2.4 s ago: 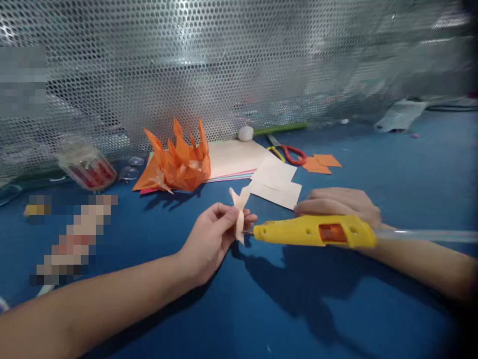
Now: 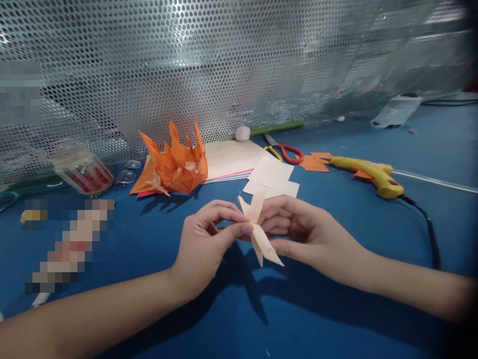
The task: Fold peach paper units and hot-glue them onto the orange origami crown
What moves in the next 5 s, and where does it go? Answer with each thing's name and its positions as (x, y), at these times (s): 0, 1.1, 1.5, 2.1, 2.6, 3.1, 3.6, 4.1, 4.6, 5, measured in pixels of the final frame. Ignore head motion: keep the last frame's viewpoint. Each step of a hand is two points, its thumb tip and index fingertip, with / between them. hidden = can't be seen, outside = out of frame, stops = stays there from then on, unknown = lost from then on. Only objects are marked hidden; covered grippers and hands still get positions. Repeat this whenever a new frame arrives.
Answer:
folded peach paper unit: (255, 227) (266, 232) (266, 232) (268, 232) (269, 236) (266, 236) (268, 241) (264, 246) (266, 243) (268, 243)
left hand: (262, 224)/(250, 228) (263, 234)/(271, 239) (262, 233)/(270, 241) (257, 232)/(262, 226) (267, 239)/(275, 238) (262, 235)/(269, 235) (264, 241)/(270, 245) (270, 250)/(269, 248) (267, 243)/(271, 247) (266, 242)/(273, 245)
right hand: (262, 248)/(256, 222) (274, 253)/(267, 227) (272, 254)/(268, 228) (274, 248)/(273, 232) (272, 248)/(270, 238) (273, 240)/(268, 240) (271, 246)/(268, 248) (268, 250)/(261, 255) (273, 242)/(259, 250) (270, 245)/(262, 253)

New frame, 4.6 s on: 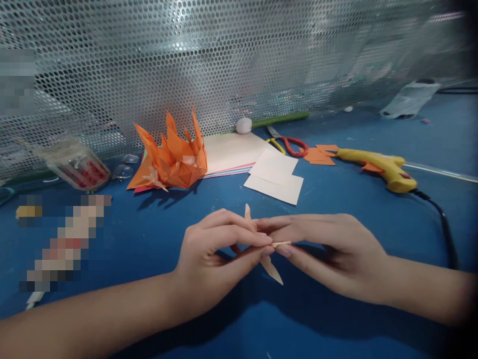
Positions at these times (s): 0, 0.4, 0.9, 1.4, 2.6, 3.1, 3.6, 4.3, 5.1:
folded peach paper unit: (270, 246) (273, 247) (272, 241) (275, 237) (253, 221) (260, 226) (261, 229) (266, 227) (266, 225)
left hand: (272, 247)/(277, 252) (271, 245)/(279, 250) (273, 228)/(264, 235) (265, 232)/(261, 235) (270, 231)/(252, 225) (273, 236)/(264, 219) (275, 241)/(263, 219) (264, 227)/(263, 234) (272, 247)/(261, 240)
right hand: (279, 245)/(262, 255) (276, 249)/(266, 258) (266, 225)/(260, 219) (271, 217)/(269, 221) (271, 223)/(268, 225) (271, 240)/(276, 251) (271, 245)/(292, 259) (266, 250)/(267, 262) (268, 236)/(275, 245)

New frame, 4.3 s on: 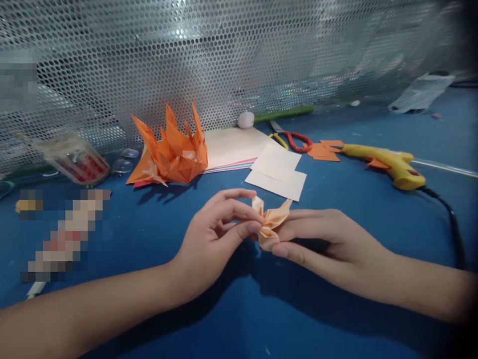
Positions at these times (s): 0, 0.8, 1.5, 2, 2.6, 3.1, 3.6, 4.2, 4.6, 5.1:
folded peach paper unit: (268, 223) (268, 222) (269, 226) (276, 232) (263, 228) (268, 233) (264, 230) (263, 224) (267, 233) (262, 238)
left hand: (266, 223)/(265, 230) (274, 244)/(262, 237) (268, 248)/(271, 251) (271, 249)/(268, 259) (269, 239)/(255, 215) (272, 236)/(271, 238) (268, 236)/(263, 238) (267, 241)/(251, 230) (268, 236)/(263, 238) (266, 236)/(261, 242)
right hand: (268, 247)/(268, 260) (270, 233)/(277, 242) (281, 237)/(275, 249) (296, 235)/(282, 255) (284, 248)/(274, 235) (286, 229)/(287, 245) (277, 230)/(270, 243) (276, 230)/(269, 235) (281, 229)/(270, 242) (274, 229)/(266, 236)

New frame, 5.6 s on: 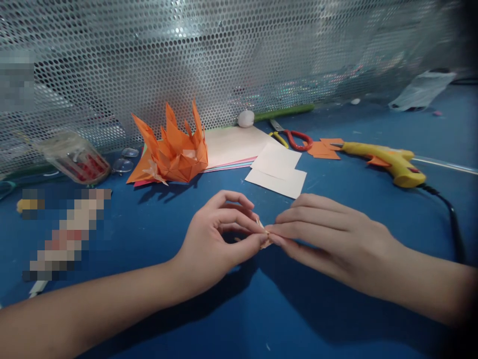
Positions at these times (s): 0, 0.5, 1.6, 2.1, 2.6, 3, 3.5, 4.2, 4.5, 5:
folded peach paper unit: (264, 234) (267, 232) (269, 221) (263, 218) (266, 209) (262, 222) (263, 217) (274, 237) (271, 238) (273, 244)
left hand: (271, 241)/(270, 241) (268, 226)/(254, 230) (266, 212)/(250, 218) (264, 214)/(240, 219) (268, 216)/(255, 208) (262, 227)/(253, 220) (258, 219)/(249, 222) (271, 246)/(270, 247) (268, 245)/(271, 246) (263, 246)/(275, 258)
right hand: (278, 237)/(271, 243) (283, 220)/(264, 226) (278, 232)/(278, 198) (265, 235)/(268, 234) (280, 213)/(280, 222) (274, 222)/(277, 230) (277, 217)/(275, 223) (268, 236)/(271, 238) (260, 237)/(269, 242) (262, 243)/(272, 247)

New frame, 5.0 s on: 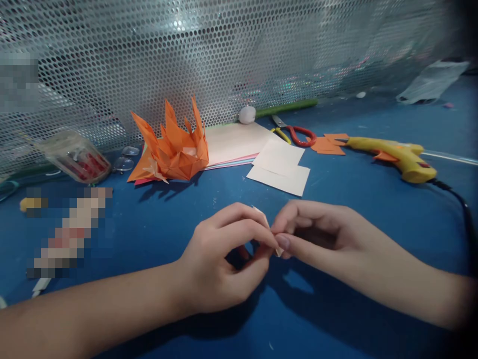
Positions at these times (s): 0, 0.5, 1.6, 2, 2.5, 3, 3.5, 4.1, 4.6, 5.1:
folded peach paper unit: (276, 242) (260, 224) (270, 210) (269, 211) (277, 215) (269, 211) (261, 210) (262, 210) (268, 217) (274, 214)
left hand: (266, 244)/(279, 256) (272, 242)/(274, 249) (282, 220)/(266, 218) (282, 228)/(273, 228) (284, 233)/(271, 230) (277, 225)/(266, 232) (272, 218)/(265, 224) (287, 239)/(263, 224) (296, 251)/(270, 237) (302, 238)/(275, 233)
right hand: (265, 241)/(275, 245) (278, 245)/(276, 258) (275, 218)/(273, 230) (277, 220)/(273, 230) (279, 229)/(281, 233) (288, 231)/(272, 242) (281, 236)/(261, 238) (263, 228)/(264, 232) (258, 241)/(281, 237) (265, 237)/(290, 237)

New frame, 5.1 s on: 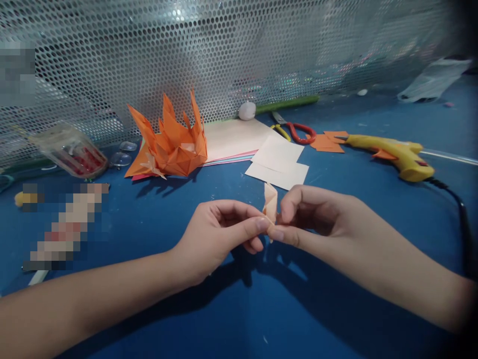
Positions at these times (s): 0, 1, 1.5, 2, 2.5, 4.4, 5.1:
folded peach paper unit: (270, 209) (267, 211) (264, 217) (258, 218) (259, 223) (258, 245) (273, 238)
left hand: (297, 233)/(270, 229) (275, 240)/(260, 218) (264, 233)/(254, 221) (264, 234)/(258, 231) (258, 229)/(260, 203) (266, 252)/(303, 228) (259, 259)/(264, 216)
right hand: (260, 232)/(286, 232) (284, 226)/(270, 239) (282, 238)/(261, 238) (284, 223)/(267, 235) (276, 226)/(266, 235) (288, 240)/(294, 287) (286, 210)/(332, 211)

